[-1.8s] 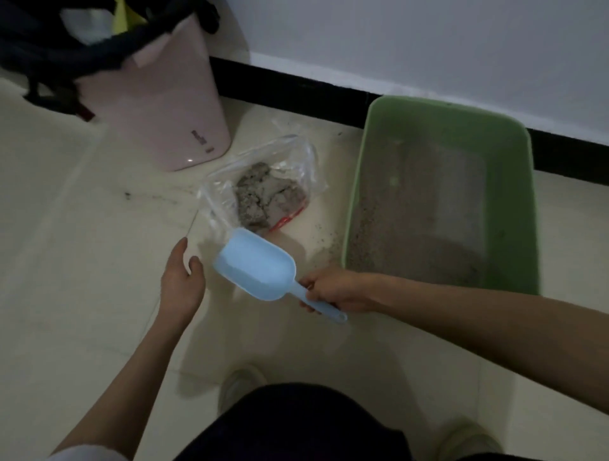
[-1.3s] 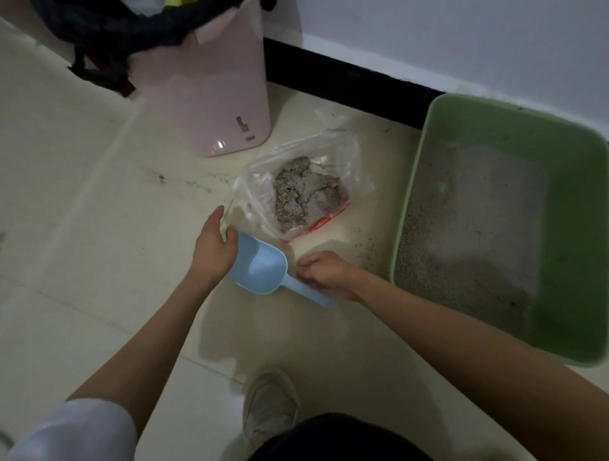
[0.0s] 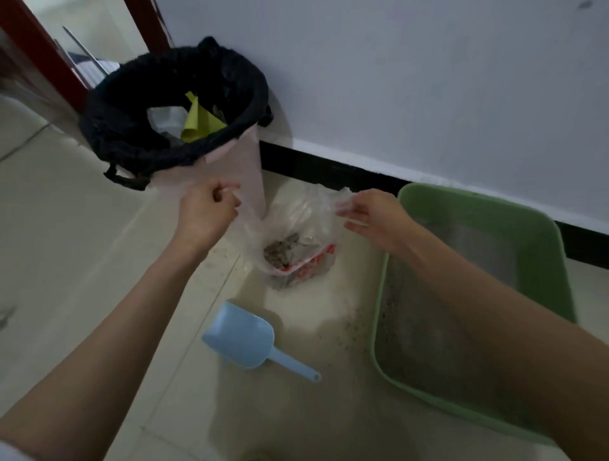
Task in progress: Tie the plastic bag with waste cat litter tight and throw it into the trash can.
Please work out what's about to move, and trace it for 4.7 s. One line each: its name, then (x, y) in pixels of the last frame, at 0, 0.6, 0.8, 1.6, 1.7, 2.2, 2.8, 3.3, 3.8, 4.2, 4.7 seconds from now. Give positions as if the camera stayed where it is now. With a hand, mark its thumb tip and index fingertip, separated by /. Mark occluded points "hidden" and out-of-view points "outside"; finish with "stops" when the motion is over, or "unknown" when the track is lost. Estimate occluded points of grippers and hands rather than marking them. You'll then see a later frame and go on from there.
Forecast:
clear plastic bag with red print holding litter clumps: (293, 242) (309, 247) (318, 254) (310, 249) (307, 247) (312, 249) (311, 256) (318, 285) (324, 280) (316, 278) (314, 283)
left hand: (225, 189)/(239, 181) (260, 167)/(258, 151) (268, 188)/(251, 157) (280, 201)/(244, 165) (291, 250)/(235, 189) (272, 219)/(240, 201) (243, 173)/(256, 164) (307, 251)/(284, 223) (317, 292)/(303, 242) (251, 232)/(280, 236) (281, 242)/(277, 245)
right hand: (349, 203)/(346, 201) (344, 223)/(352, 206) (367, 279)/(352, 234) (345, 161)/(343, 173) (346, 166)/(342, 175) (335, 206)/(354, 178) (371, 164)/(366, 179) (337, 232)/(338, 236) (363, 224)/(345, 237) (368, 220)/(356, 238) (344, 242)/(337, 244)

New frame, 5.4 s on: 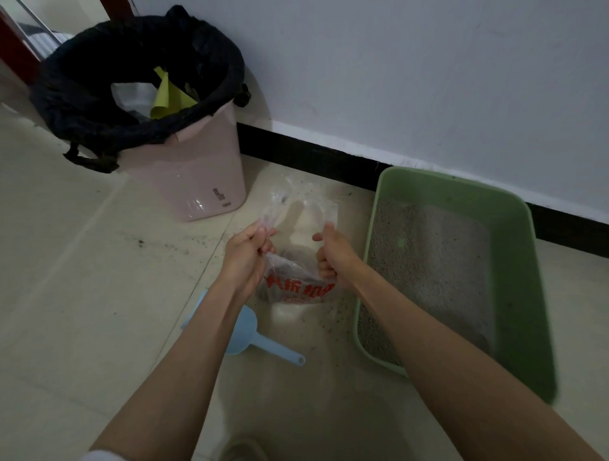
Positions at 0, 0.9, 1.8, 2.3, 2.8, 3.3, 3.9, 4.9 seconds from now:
left hand: (264, 230)/(272, 223) (288, 250)/(291, 253) (286, 241)/(290, 230) (250, 235)/(243, 224) (194, 263)/(178, 243) (226, 237)/(228, 242) (257, 207)/(269, 237) (291, 254)/(285, 272)
right hand: (327, 223)/(310, 240) (317, 213)/(314, 237) (308, 219)/(303, 220) (346, 235)/(347, 226) (366, 239)/(368, 235) (322, 242)/(316, 241) (304, 230)/(292, 240) (306, 232)/(301, 256)

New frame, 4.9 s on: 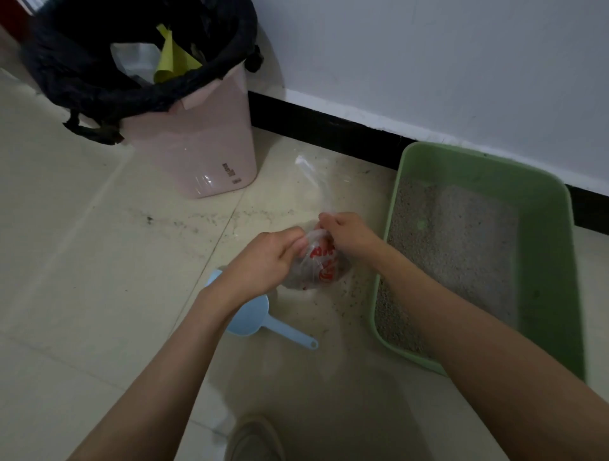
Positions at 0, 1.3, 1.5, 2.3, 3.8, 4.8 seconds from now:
clear plastic bag with red print holding litter clumps: (316, 260) (319, 273) (319, 273) (321, 273) (303, 191) (169, 35)
left hand: (306, 237)/(300, 255) (324, 246)/(322, 250) (314, 242)/(322, 250) (316, 234)/(322, 244) (298, 138)/(295, 126) outside
right hand: (321, 213)/(316, 238) (328, 236)/(330, 237) (323, 238)/(322, 235) (326, 228)/(326, 234) (368, 241)/(371, 206) (369, 228)/(368, 196)

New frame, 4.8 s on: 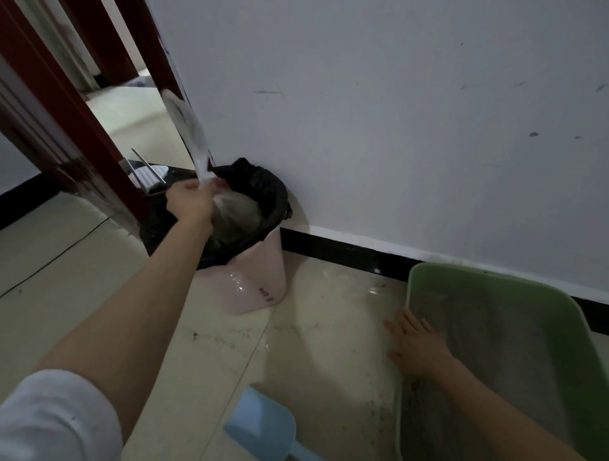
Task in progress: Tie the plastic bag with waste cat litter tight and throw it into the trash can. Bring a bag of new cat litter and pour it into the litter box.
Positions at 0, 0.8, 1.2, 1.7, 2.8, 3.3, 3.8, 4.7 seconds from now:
clear plastic bag with red print holding litter clumps: (231, 215) (238, 232) stops
left hand: (213, 178)/(205, 182) (357, 263)/(347, 220) unknown
right hand: (387, 346)/(383, 313) (439, 284)/(440, 230) unknown

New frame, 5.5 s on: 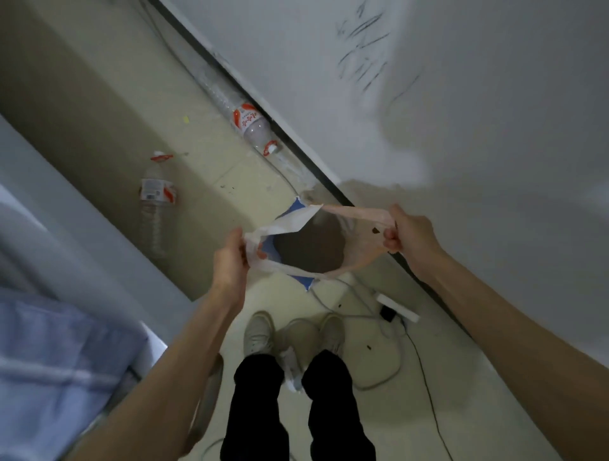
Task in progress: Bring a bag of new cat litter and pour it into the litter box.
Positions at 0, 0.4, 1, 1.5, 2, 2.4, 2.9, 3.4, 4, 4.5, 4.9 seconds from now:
orange, blue and white cat litter bag: (312, 244) (352, 314) outside outside outside outside outside outside outside outside outside
left hand: (239, 229)/(263, 239) (288, 296)/(304, 313) outside outside unknown
right hand: (389, 207)/(385, 226) (530, 362)/(516, 392) outside unknown

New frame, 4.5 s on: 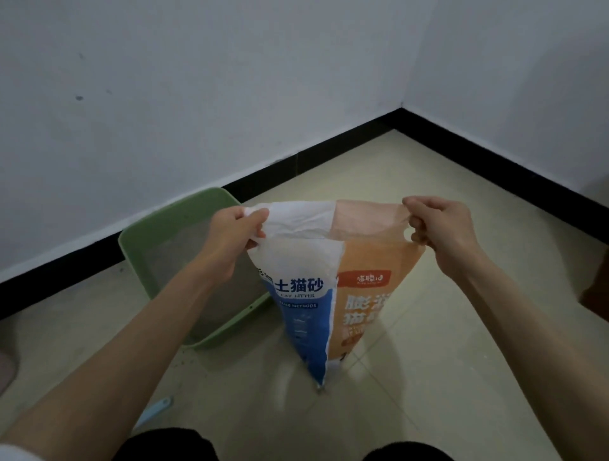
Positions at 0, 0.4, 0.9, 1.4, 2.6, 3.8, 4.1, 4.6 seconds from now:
orange, blue and white cat litter bag: (331, 283) (322, 294) (299, 292) (287, 288) (290, 285) (280, 291) (254, 285) (262, 302)
left hand: (265, 209)/(265, 225) (358, 256)/(347, 217) (291, 234)/(288, 241) (267, 231)/(260, 238) (318, 243)/(318, 234) (300, 200)/(301, 202) (260, 195)/(266, 194) (305, 262)/(314, 257)
right hand: (407, 200)/(400, 203) (382, 199)/(368, 187) (363, 214)/(359, 196) (328, 259)/(326, 259) (336, 283)/(326, 282) (342, 259)/(337, 277) (313, 253)/(306, 270) (314, 284)/(313, 305)

